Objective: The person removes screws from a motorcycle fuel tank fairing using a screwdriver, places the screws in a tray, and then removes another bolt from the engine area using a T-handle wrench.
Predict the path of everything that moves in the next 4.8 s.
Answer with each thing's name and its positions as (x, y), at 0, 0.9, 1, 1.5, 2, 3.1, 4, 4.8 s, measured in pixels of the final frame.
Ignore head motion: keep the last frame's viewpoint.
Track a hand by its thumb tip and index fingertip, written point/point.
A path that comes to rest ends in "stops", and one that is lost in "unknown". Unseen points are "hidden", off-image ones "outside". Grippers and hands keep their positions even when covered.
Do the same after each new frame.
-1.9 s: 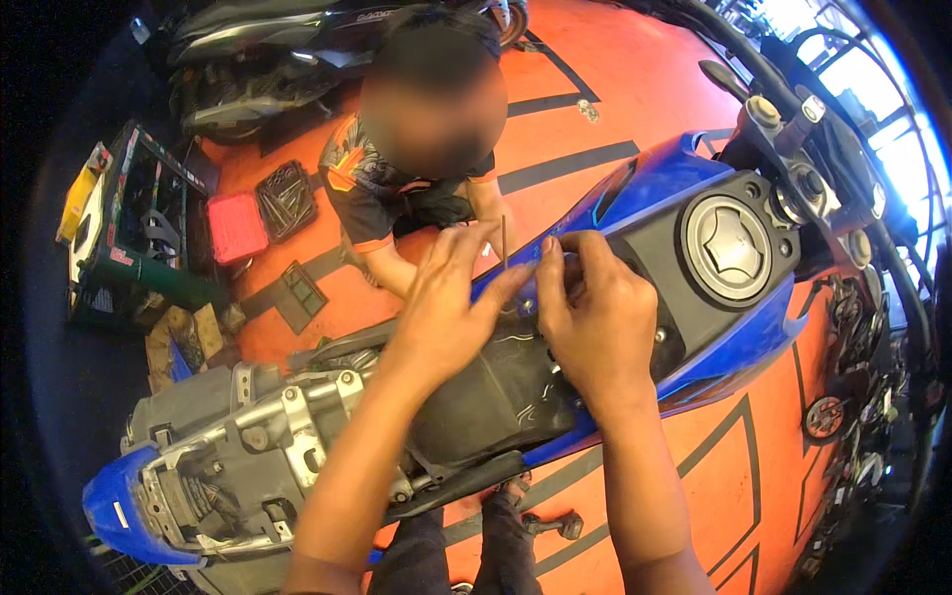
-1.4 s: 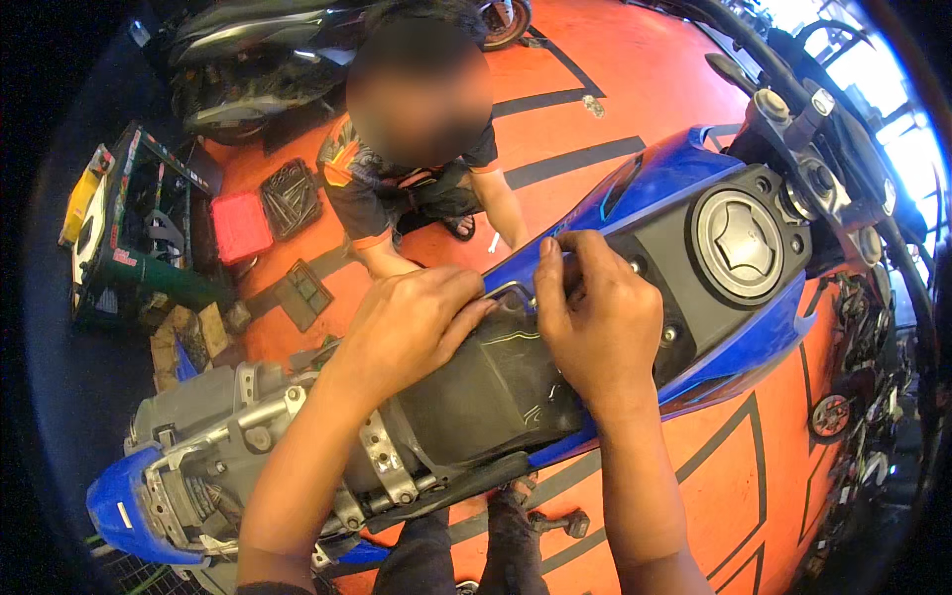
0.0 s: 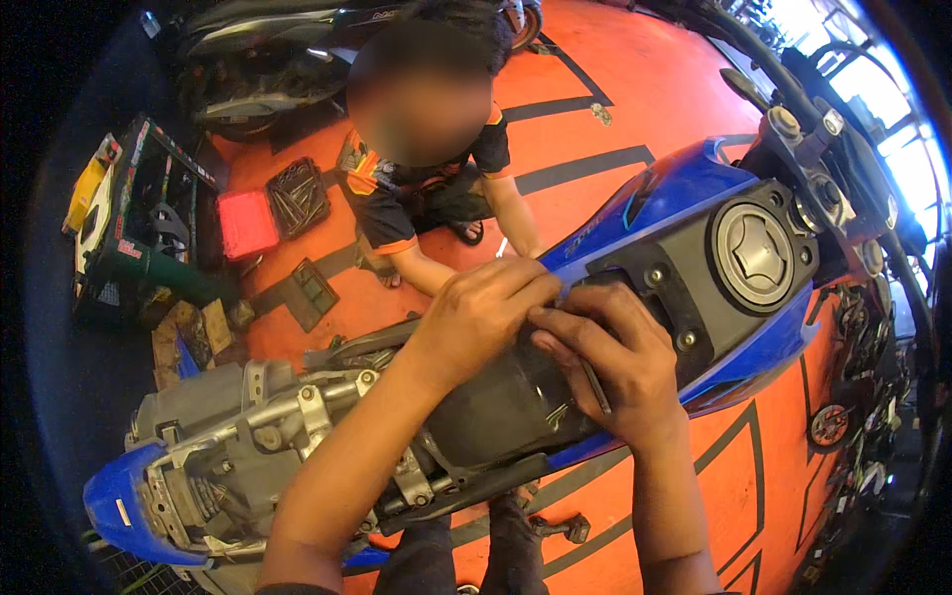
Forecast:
silver L-shaped hex key: (592, 382) (469, 229) (477, 233) (510, 243) (504, 242) (510, 242) (509, 254) (508, 242)
left hand: (535, 308)/(551, 283) (418, 226)/(433, 224) (431, 215)/(445, 213) (459, 176)/(471, 178) (436, 194)/(461, 183) (476, 171)/(434, 183) (460, 177)/(455, 193) (486, 169)/(440, 232)
right hand: (545, 343)/(545, 316) (531, 258)/(525, 242) (526, 269)/(522, 248) (515, 270)/(532, 266) (520, 273)/(529, 274) (489, 236)/(512, 251) (482, 235)/(494, 265) (480, 244)/(505, 268)

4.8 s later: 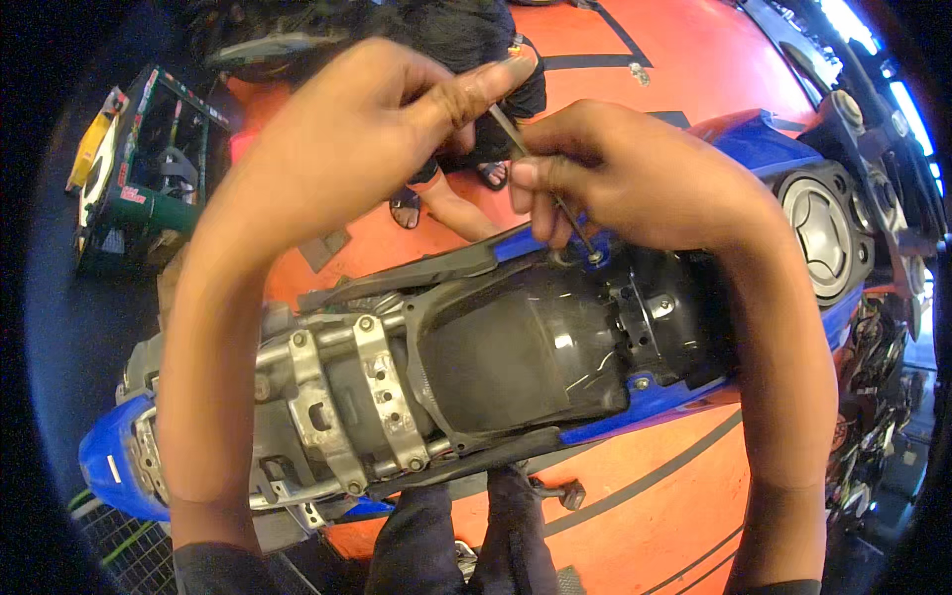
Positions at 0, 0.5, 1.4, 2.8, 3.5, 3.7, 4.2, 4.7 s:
silver L-shaped hex key: (541, 173) (542, 182) (546, 164) (553, 159) (541, 153) (522, 155) (530, 167) (493, 163)
left hand: (521, 80)/(457, 155) (504, 93)/(493, 106) (505, 79)/(491, 98) (567, 250)/(565, 218) (591, 260)/(578, 242) (592, 261)/(575, 242) (592, 249)/(576, 241) (571, 243)/(550, 228)
right hand: (506, 171)/(534, 205) (510, 176)/(530, 197) (545, 162)/(550, 184) (509, 108)/(528, 121) (511, 124)/(515, 125) (508, 105)/(503, 98) (480, 105)/(463, 131) (440, 129)/(466, 120)

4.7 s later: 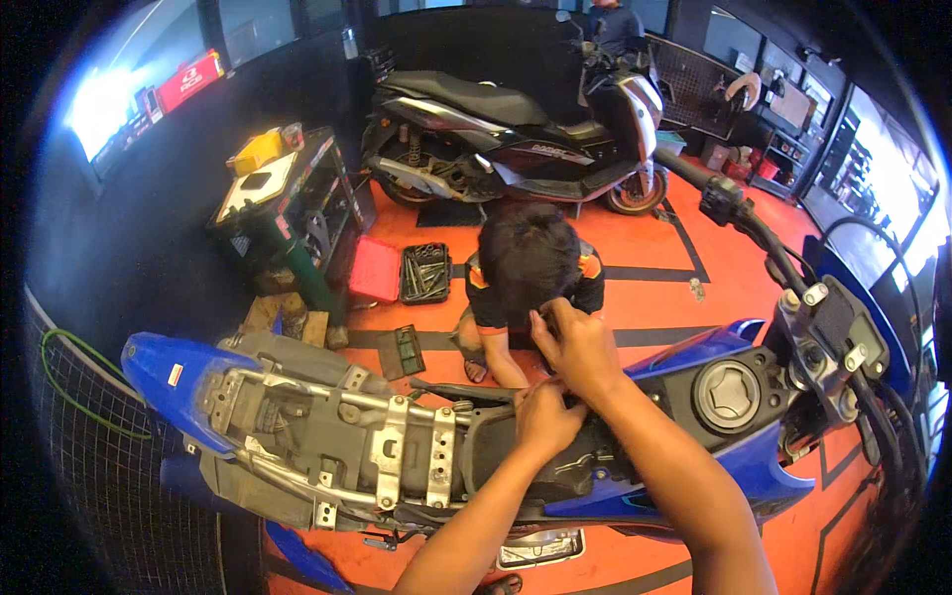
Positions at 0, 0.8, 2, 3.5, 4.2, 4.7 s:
silver L-shaped hex key: (553, 342) (549, 341) (562, 344) (583, 344) (583, 346) (567, 322)
left hand: (585, 399)/(576, 390) (581, 397)/(571, 390) (590, 396)/(578, 390) (605, 407)/(598, 395) (610, 408)/(599, 393) (587, 396)/(574, 388)
right hand: (535, 318)/(547, 317) (540, 295)/(529, 313) (541, 310)/(544, 317) (582, 304)/(574, 323) (585, 310)/(584, 324) (566, 296)/(564, 297)

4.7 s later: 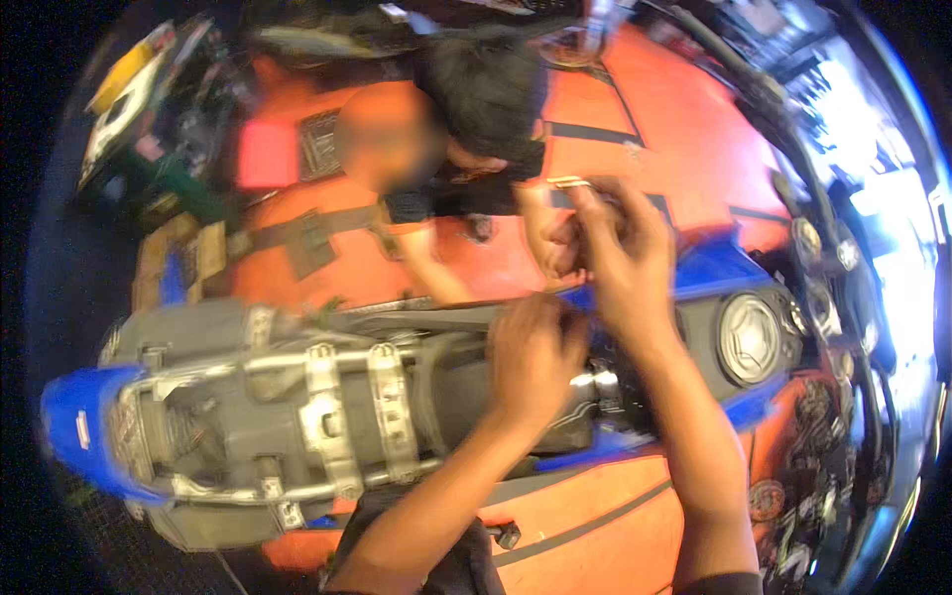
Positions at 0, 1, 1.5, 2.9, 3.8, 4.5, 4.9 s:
silver L-shaped hex key: (577, 231) (652, 451) (650, 449) (590, 466) (609, 476) (590, 499) (747, 353)
left hand: (583, 322)/(565, 309) (582, 463)/(583, 430) (574, 472)/(586, 429) (536, 476)/(547, 433) (586, 459)/(609, 438) (590, 462)/(615, 424) (656, 393)/(662, 339)
right hand: (581, 194)/(568, 190) (735, 531)/(688, 525) (674, 523)/(668, 524) (547, 576)/(540, 547) (571, 566)/(568, 554) (556, 584)/(541, 579) (789, 344)/(752, 341)

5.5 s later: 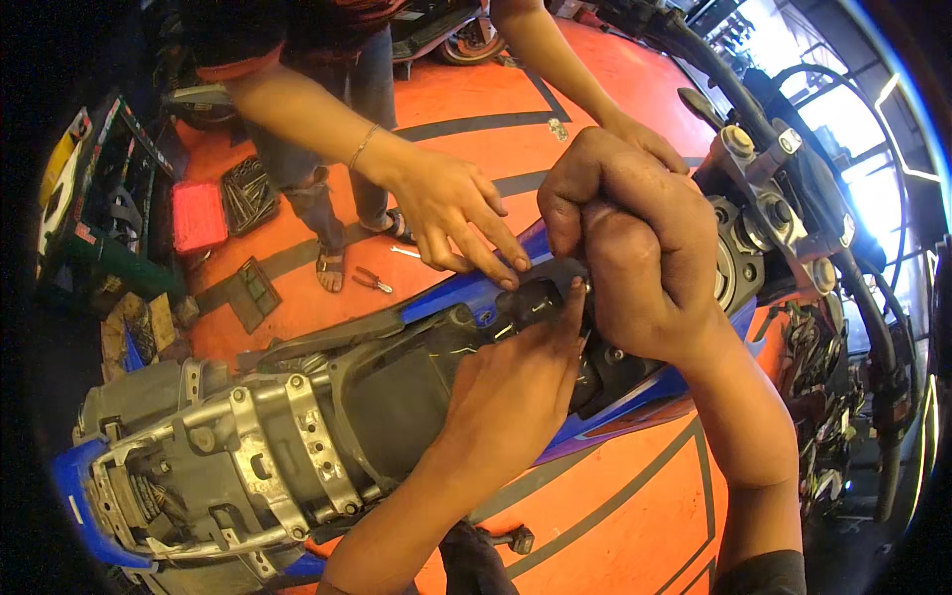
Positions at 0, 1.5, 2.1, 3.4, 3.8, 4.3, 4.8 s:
silver L-shaped hex key: hidden hidden (482, 357) (536, 269) (534, 329) (501, 319) (460, 313)
left hand: (575, 355)/(561, 349) (357, 309)/(399, 299) (472, 279)/(470, 383) (447, 372)/(455, 264) (477, 247)/(491, 271) (482, 240)/(454, 253) (453, 282)/(426, 301)
right hand: (600, 216)/(570, 231) (432, 344)/(468, 314) (493, 362)/(518, 294) (485, 355)/(468, 276) (469, 345)/(473, 292) (420, 359)/(454, 256) (450, 319)/(463, 221)

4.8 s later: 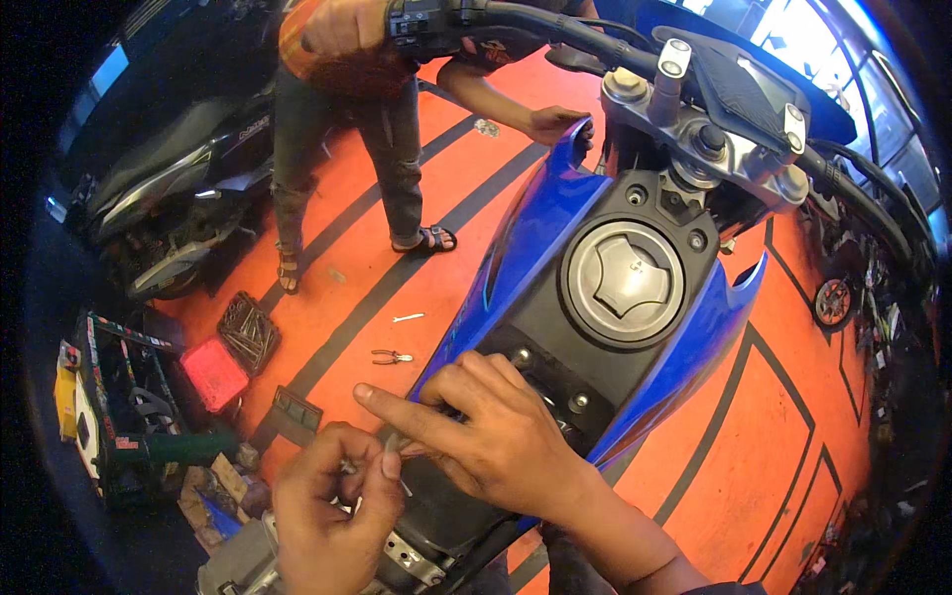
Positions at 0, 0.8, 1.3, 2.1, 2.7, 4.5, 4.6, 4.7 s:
silver L-shaped hex key: (405, 454) (520, 420) (528, 416) (511, 424) (532, 421) (564, 355) (555, 347) (500, 284)
left hand: (383, 441)/(373, 461) (482, 371)/(487, 363) (506, 367)/(509, 366) (501, 361)/(500, 389) (505, 355)/(507, 386) (505, 347)/(499, 375) (506, 345)/(495, 371) (512, 345)/(496, 363)
right hand: (410, 447)/(367, 383) (563, 477)/(572, 444) (553, 478)/(563, 444) (513, 482)/(517, 452) (551, 473)/(549, 472) (616, 366)/(631, 328) (609, 341)/(629, 310) (530, 254)/(550, 219)

